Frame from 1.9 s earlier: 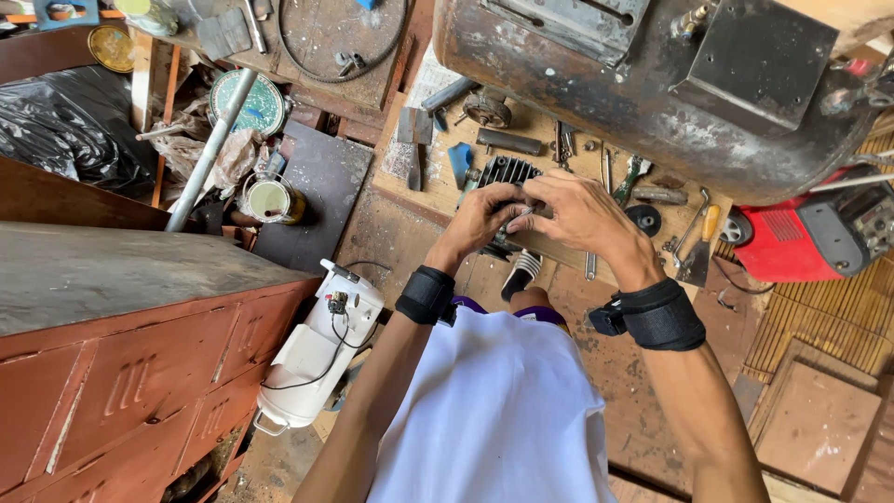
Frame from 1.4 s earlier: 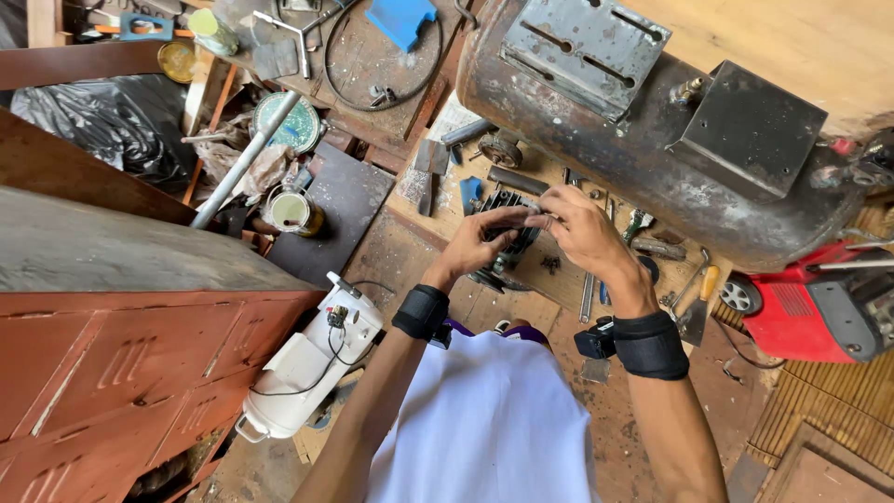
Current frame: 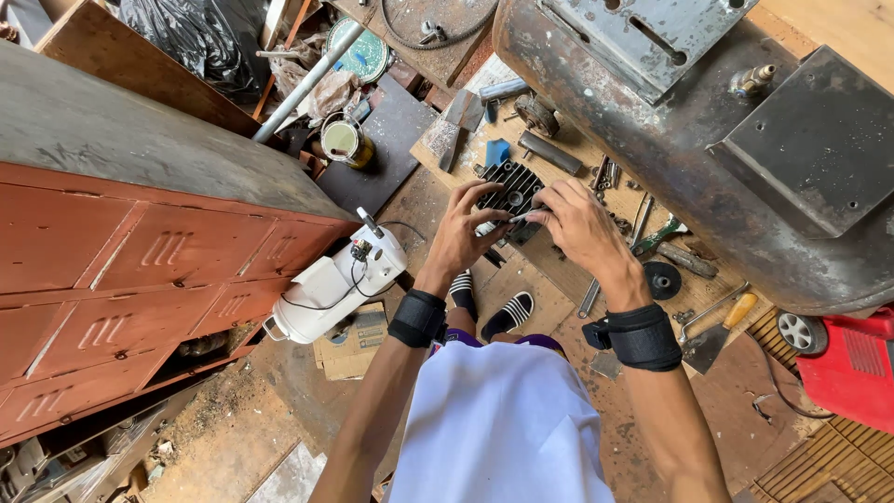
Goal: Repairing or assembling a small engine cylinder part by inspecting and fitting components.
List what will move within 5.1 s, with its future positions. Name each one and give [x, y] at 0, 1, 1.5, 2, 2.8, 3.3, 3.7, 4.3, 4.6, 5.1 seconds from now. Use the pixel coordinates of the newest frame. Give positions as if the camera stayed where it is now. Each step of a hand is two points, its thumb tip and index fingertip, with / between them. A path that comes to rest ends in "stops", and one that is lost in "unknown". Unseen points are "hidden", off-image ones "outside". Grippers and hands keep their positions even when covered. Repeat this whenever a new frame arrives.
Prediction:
left hand: [505, 231]/[508, 218] [514, 242]/[518, 175] [503, 237]/[515, 180] [501, 238]/[512, 185] [505, 246]/[514, 190] [506, 243]/[511, 188] [509, 238]/[512, 183] [511, 237]/[511, 184] [511, 228]/[509, 200] [505, 225]/[503, 215]
right hand: [531, 216]/[537, 199] [524, 215]/[536, 206] [523, 229]/[531, 232] [508, 238]/[510, 254] [522, 236]/[527, 237] [544, 230]/[529, 220] [539, 216]/[525, 206] [538, 210]/[512, 201] [536, 207]/[514, 200] [532, 206]/[532, 197]

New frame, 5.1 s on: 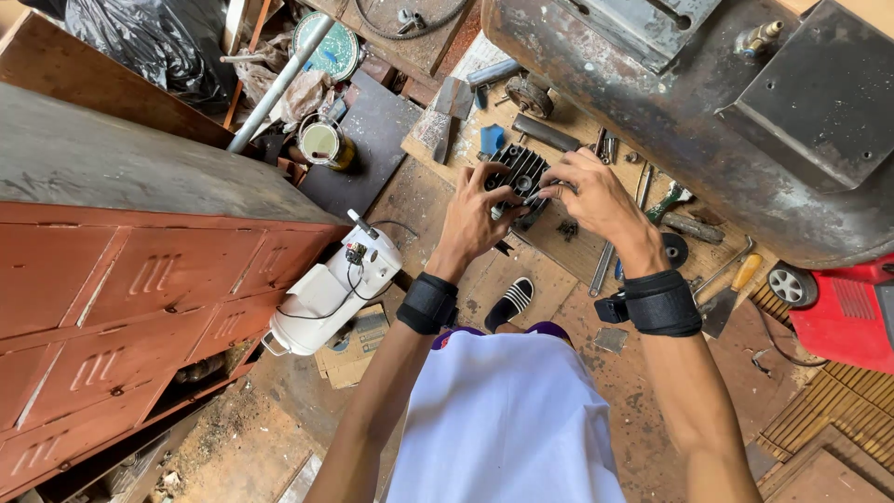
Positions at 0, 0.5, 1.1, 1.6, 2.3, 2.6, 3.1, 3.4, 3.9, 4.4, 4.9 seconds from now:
small silver metal wrench: [535, 197] [532, 205] [530, 216] [521, 223] [520, 221] [519, 219] [540, 204] [534, 200] [531, 197] [535, 196] [538, 200]
right hand: [547, 192]/[546, 182] [552, 203]/[551, 200] [547, 230]/[545, 226] [514, 228]/[524, 240] [514, 226]/[515, 240] [512, 229]/[508, 243] [561, 215]/[556, 209] [562, 206]/[544, 192] [543, 191]/[550, 181] [549, 188]/[552, 178] [559, 194]/[559, 185]

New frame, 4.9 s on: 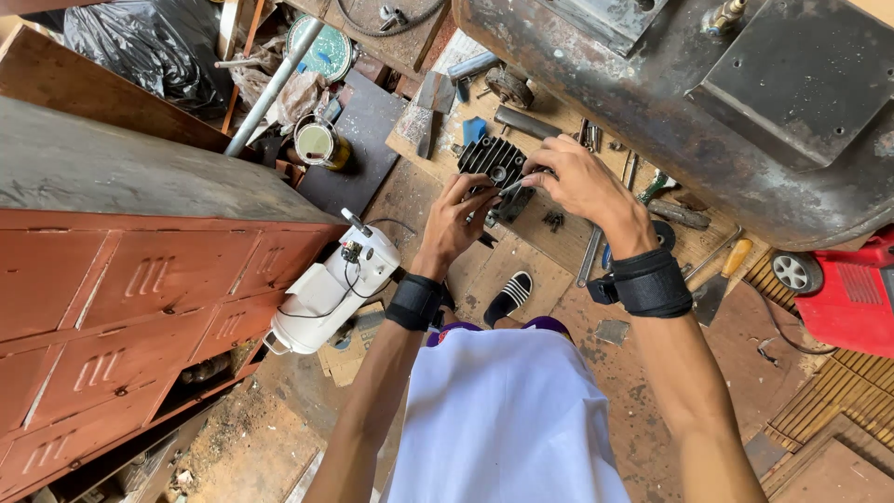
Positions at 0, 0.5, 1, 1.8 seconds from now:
small silver metal wrench: [508, 189] [512, 193] [505, 203] [493, 219]
right hand: [528, 182]/[528, 173] [540, 187]/[535, 185] [522, 208]/[529, 208] [486, 227]/[494, 240]

